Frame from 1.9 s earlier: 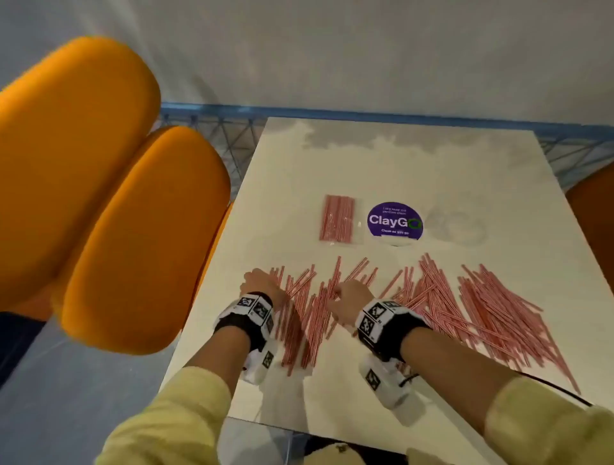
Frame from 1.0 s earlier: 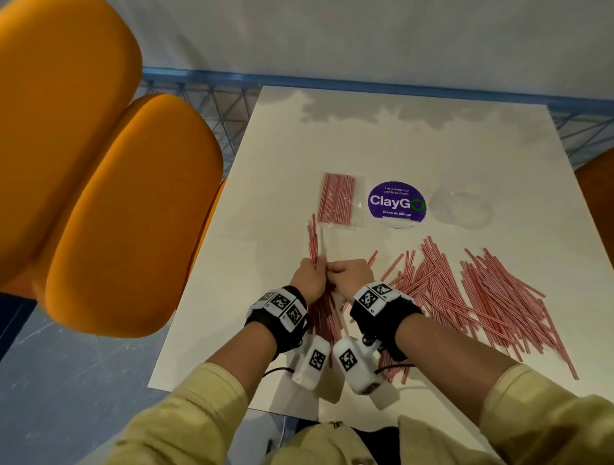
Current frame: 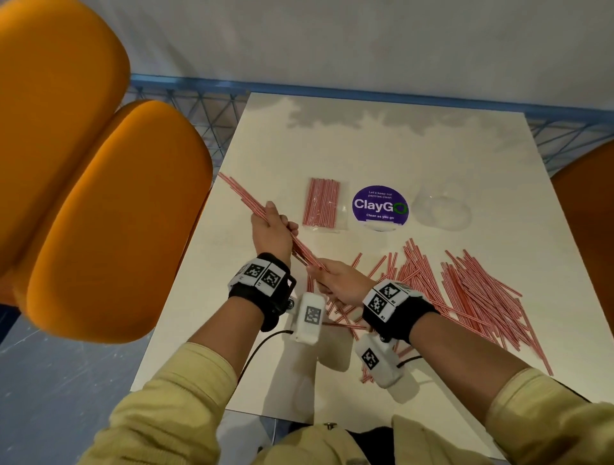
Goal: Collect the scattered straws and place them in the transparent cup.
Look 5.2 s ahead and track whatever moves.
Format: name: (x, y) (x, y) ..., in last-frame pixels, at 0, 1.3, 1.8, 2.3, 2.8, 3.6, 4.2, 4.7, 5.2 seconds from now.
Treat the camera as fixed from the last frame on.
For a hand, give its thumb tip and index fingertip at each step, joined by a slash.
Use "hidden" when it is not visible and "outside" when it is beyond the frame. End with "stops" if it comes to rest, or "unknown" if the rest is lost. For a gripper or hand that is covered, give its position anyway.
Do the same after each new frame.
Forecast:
bunch of red straws: (275, 225) (297, 221) (308, 210) (340, 237) (325, 209) (405, 185) (435, 155) (437, 194) (437, 194)
bunch of red straws: hidden hidden hidden (376, 327) (376, 327) (376, 327) (376, 327) (376, 327) (375, 314)
left hand: (267, 202)/(277, 209) (295, 196)/(307, 213) (326, 201)/(332, 227) (357, 232)/(348, 250) (331, 191)/(342, 204) (382, 141)/(398, 141) (407, 118)/(413, 119) (435, 159)/(426, 145) (329, 260)/(299, 240)
right hand: (305, 264)/(313, 278) (335, 230)/(317, 251) (333, 219)/(323, 236) (331, 160)/(321, 159) (346, 229)/(344, 227) (403, 214)/(410, 224) (468, 183)/(473, 185) (468, 190)/(466, 198) (383, 282)/(399, 288)

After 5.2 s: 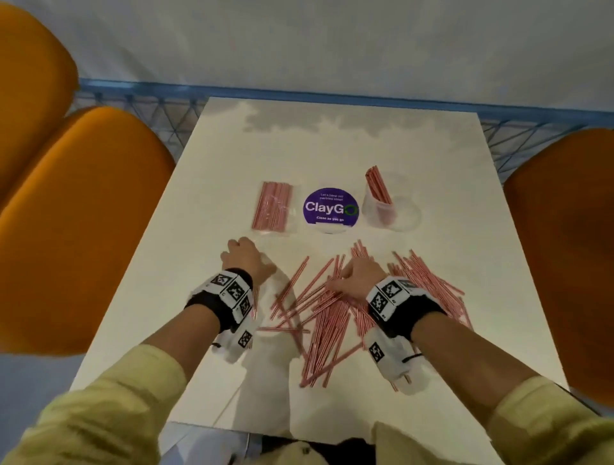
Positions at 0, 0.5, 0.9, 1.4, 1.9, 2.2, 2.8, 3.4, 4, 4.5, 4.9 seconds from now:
bunch of red straws: (326, 316) (319, 304) (319, 300) (318, 288) (309, 262) (287, 242) (290, 230) (314, 258) (283, 234) (287, 227) (289, 226)
left hand: (274, 264)/(246, 245) (286, 287)/(274, 281) (313, 286)/(311, 298) (314, 263)/(310, 277) (300, 231)/(304, 243) (280, 210)/(287, 219) (296, 214)/(289, 211) (326, 246)/(321, 260) (275, 214)/(289, 216) (293, 208)/(290, 203) (266, 189)/(277, 191)
right hand: (323, 285)/(341, 290) (326, 288)/(342, 286) (311, 283)/(321, 295) (318, 278)/(316, 270) (308, 251)/(310, 257) (321, 252)/(292, 283) (322, 244)/(293, 267) (312, 178)/(312, 170) (295, 250)/(294, 253) (292, 251)/(295, 258) (291, 252)/(297, 265)

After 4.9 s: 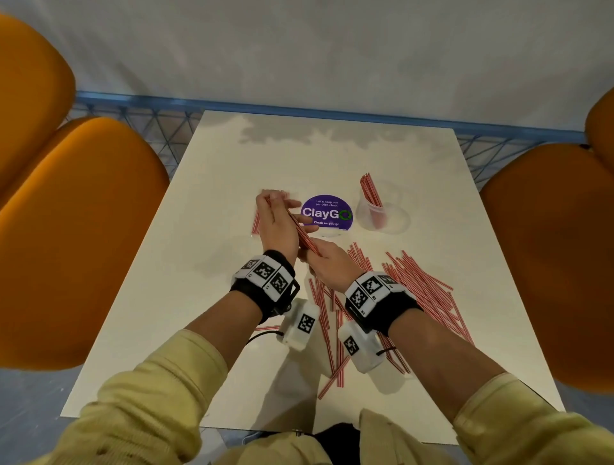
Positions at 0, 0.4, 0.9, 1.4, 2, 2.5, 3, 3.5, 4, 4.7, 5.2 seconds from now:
bunch of red straws: (295, 226) (301, 223) (324, 218) (367, 163) (372, 192) hidden hidden hidden hidden hidden hidden
bunch of red straws: (361, 262) (361, 262) (361, 262) (361, 262) (361, 262) (361, 262) (360, 292) (345, 294) (342, 289) (307, 234) (313, 228)
left hand: (275, 191)/(284, 193) (295, 194)/(296, 197) (310, 189)/(311, 190) (353, 132)/(346, 136) (375, 182)/(359, 158) (321, 263)/(307, 245) (286, 300)/(285, 299) (337, 285)/(334, 296) (338, 267)/(330, 281) (298, 207)/(306, 220) (321, 219)/(320, 219)
right hand: (297, 250)/(303, 262) (304, 244)/(307, 258) (337, 211)/(336, 246) (408, 187)/(409, 187) (395, 200)/(402, 205) (356, 255)/(363, 253) (336, 306)/(346, 283) (347, 290)/(355, 273) (342, 277)/(337, 272) (343, 246)/(323, 268) (347, 239)/(319, 255)

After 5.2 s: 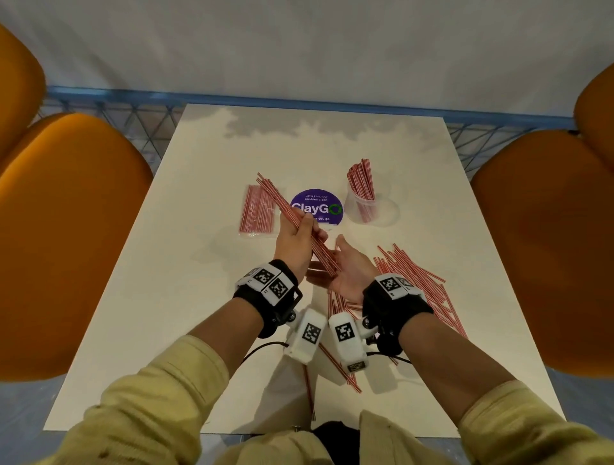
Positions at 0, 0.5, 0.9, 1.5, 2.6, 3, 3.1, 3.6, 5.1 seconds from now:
bunch of red straws: (299, 225) (315, 244) (313, 257) (299, 220) (350, 188) (357, 163) (360, 174) (364, 184) hidden
left hand: (309, 215)/(308, 215) (329, 227)/(333, 242) (326, 228)/(324, 248) (303, 205)/(312, 210) (342, 151)/(339, 161) (346, 128)/(344, 135) (357, 139)/(356, 145) (374, 177)/(358, 140) (316, 317)/(296, 321)
right hand: (337, 235)/(308, 252) (330, 189)/(321, 192) (314, 203)/(311, 193) (302, 241)/(298, 244) (349, 210)/(352, 219) (385, 195)/(400, 183) (380, 193)/(398, 183) (379, 195)/(390, 187) (340, 312)/(359, 298)

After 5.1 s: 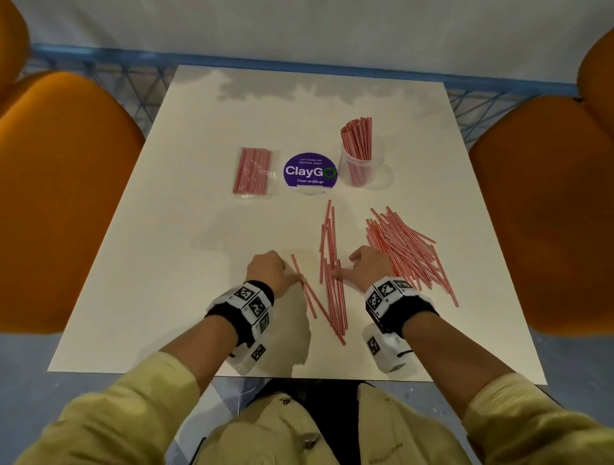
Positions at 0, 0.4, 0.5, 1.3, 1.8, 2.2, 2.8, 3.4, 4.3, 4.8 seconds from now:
bunch of red straws: (403, 249) (403, 249) (403, 249) (403, 249) (392, 245) (373, 244) (348, 251) (339, 239) (317, 197) (333, 232)
small bunch of red straws: (333, 278) (327, 274) (327, 273) (310, 232) (294, 210) (326, 231) hidden hidden hidden hidden
left hand: (308, 273)/(288, 276) (322, 280)/(324, 279) (322, 279)/(326, 277) (306, 254)/(305, 252) (303, 215)/(278, 214) (318, 238)/(308, 239) (347, 238)/(331, 243) (351, 222)/(333, 235) (325, 190)/(331, 197) (349, 221)/(346, 237)
right hand: (331, 268)/(351, 257) (325, 273)/(329, 283) (322, 273)/(329, 286) (340, 248)/(337, 249) (380, 255)/(398, 242) (364, 254)/(379, 241) (353, 247)/(352, 246) (351, 243)/(341, 236) (347, 212)/(314, 226) (349, 137)/(340, 135)

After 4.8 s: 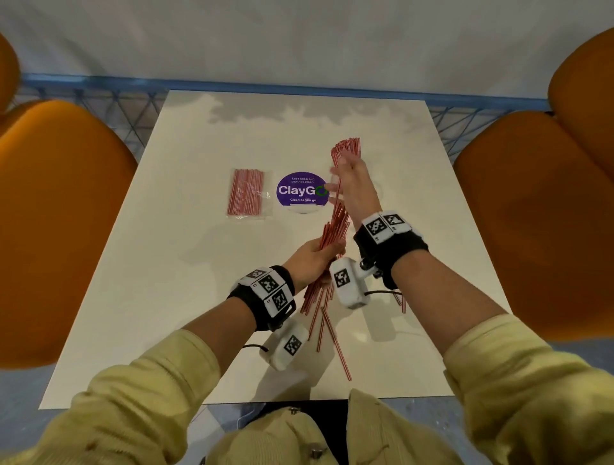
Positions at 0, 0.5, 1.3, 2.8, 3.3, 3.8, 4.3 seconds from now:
bunch of red straws: (328, 251) (321, 264) (300, 211) (339, 171) (343, 155) (350, 168) (350, 168)
left hand: (343, 240)/(342, 255) (343, 240)/(336, 259) (313, 205)/(322, 211) (331, 133)/(329, 138) (343, 121)/(338, 126) (359, 154)/(353, 125) (336, 206)/(318, 178)
right hand: (340, 160)/(331, 158) (321, 182)/(309, 189) (304, 233)/(301, 223) (360, 161)/(349, 193) (363, 171)/(371, 173) (364, 167)/(368, 173) (380, 227)/(405, 221)

